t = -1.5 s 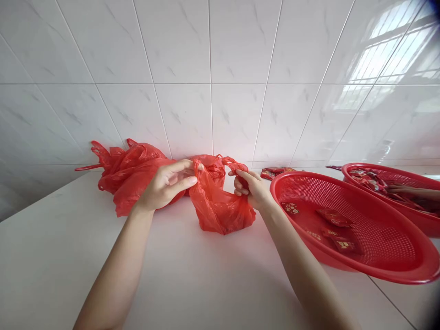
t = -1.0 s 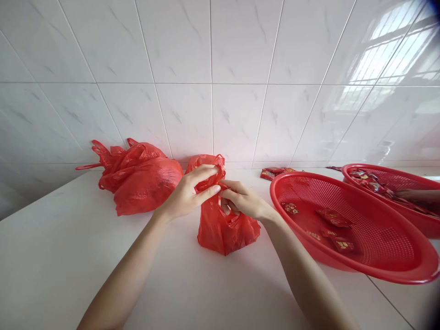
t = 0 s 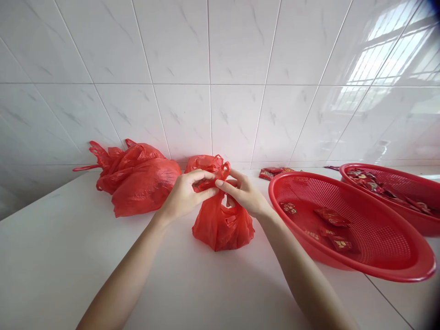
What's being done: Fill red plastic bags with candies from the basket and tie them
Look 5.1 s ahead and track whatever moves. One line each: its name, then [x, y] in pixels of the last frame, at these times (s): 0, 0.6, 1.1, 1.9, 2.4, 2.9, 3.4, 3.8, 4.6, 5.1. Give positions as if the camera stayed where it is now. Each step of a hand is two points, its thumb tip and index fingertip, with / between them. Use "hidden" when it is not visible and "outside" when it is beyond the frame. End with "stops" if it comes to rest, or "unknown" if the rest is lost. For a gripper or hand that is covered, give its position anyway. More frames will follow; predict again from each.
red plastic bag: [222, 223] [223, 225] [219, 220] [216, 223] [218, 217] [217, 214] [215, 211] [222, 217] [215, 219] [215, 219]
left hand: [219, 188]/[221, 181] [227, 195]/[225, 184] [213, 189]/[214, 197] [211, 187]/[212, 193] [210, 181]/[212, 180] [201, 187]/[201, 185] [211, 180]/[212, 175] [226, 188]/[224, 189] [216, 179]/[215, 182] [206, 171]/[207, 172]
right hand: [218, 181]/[218, 183] [222, 174]/[225, 185] [229, 192]/[220, 188] [218, 194]/[217, 187] [229, 187]/[226, 192] [243, 210]/[244, 214] [229, 182]/[230, 188] [224, 186]/[219, 177] [209, 205]/[212, 204] [207, 200]/[222, 204]

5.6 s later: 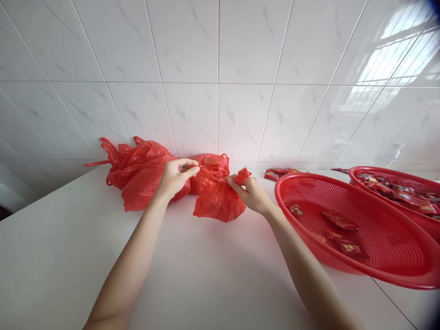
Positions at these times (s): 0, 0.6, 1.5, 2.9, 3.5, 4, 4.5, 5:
red plastic bag: [219, 198] [223, 199] [230, 226] [230, 216] [227, 216] [184, 215] [61, 172] [85, 176]
left hand: [202, 169]/[199, 166] [202, 174]/[199, 171] [228, 188]/[231, 170] [232, 193]/[234, 190] [232, 186]/[232, 182] [162, 187]/[154, 201] [67, 155]/[53, 154] [129, 160]/[129, 156]
right hand: [230, 181]/[232, 192] [245, 191]/[251, 192] [223, 194]/[223, 188] [228, 203]/[230, 172] [222, 196]/[230, 203] [220, 214]/[215, 197] [272, 201]/[262, 183] [349, 163]/[347, 149]

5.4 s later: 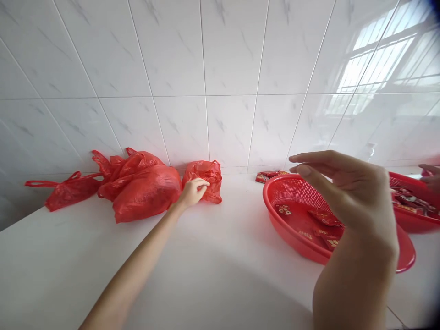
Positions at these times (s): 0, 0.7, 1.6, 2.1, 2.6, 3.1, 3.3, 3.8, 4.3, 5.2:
red plastic bag: hidden [204, 183] [221, 183] [217, 189] [220, 192] [221, 199] [222, 205] [219, 212] [215, 213] [221, 211]
left hand: [205, 185]/[209, 185] [204, 171]/[202, 175] [215, 172]/[217, 173] [205, 172]/[204, 174] [214, 175]/[210, 174] [193, 180]/[194, 175] [207, 186]/[215, 172] [205, 213]/[208, 219] [200, 222]/[195, 218] [209, 217]/[209, 220]
right hand: [300, 169]/[296, 162] [274, 182]/[268, 177] [236, 183]/[240, 158] [260, 181]/[252, 177] [235, 191]/[221, 194] [243, 232]/[245, 223] [237, 234]/[237, 227] [232, 224]/[234, 228] [234, 227]/[234, 229] [236, 218]/[229, 221]

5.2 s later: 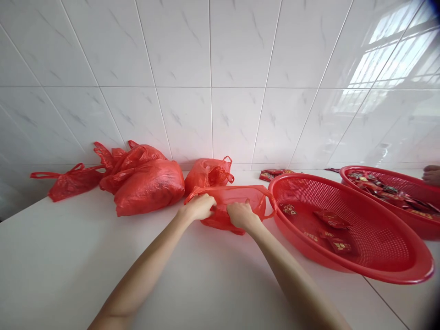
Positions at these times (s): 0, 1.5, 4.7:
red plastic bag: [223, 208] [219, 218] [226, 221]
handful of red wrapped candies: [330, 231] [330, 231] [311, 227]
left hand: [211, 214]/[211, 217] [202, 230]/[211, 207] outside
right hand: [239, 216]/[232, 219] [241, 235]/[234, 210] [312, 238]/[301, 228]

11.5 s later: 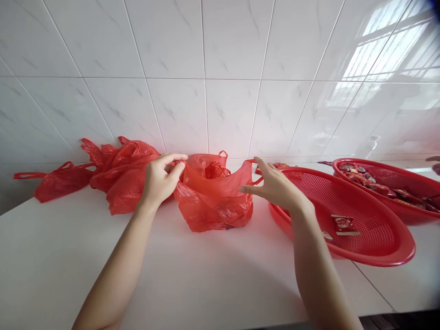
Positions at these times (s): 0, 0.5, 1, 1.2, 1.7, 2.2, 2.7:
red plastic bag: [217, 202] [216, 204] [219, 208] [217, 210] [215, 215] [207, 204] [213, 196]
left hand: [184, 164]/[188, 159] [182, 158]/[188, 152] [197, 168]/[200, 159] [211, 181]/[211, 163] [208, 172]/[214, 168] [189, 166]/[186, 148] [184, 167]/[176, 147]
right hand: [242, 184]/[252, 157] [256, 157]/[255, 143] [246, 190]/[248, 177] [241, 175]/[241, 180] [219, 193]/[218, 167] [227, 166]/[221, 176] [239, 159]/[233, 165]

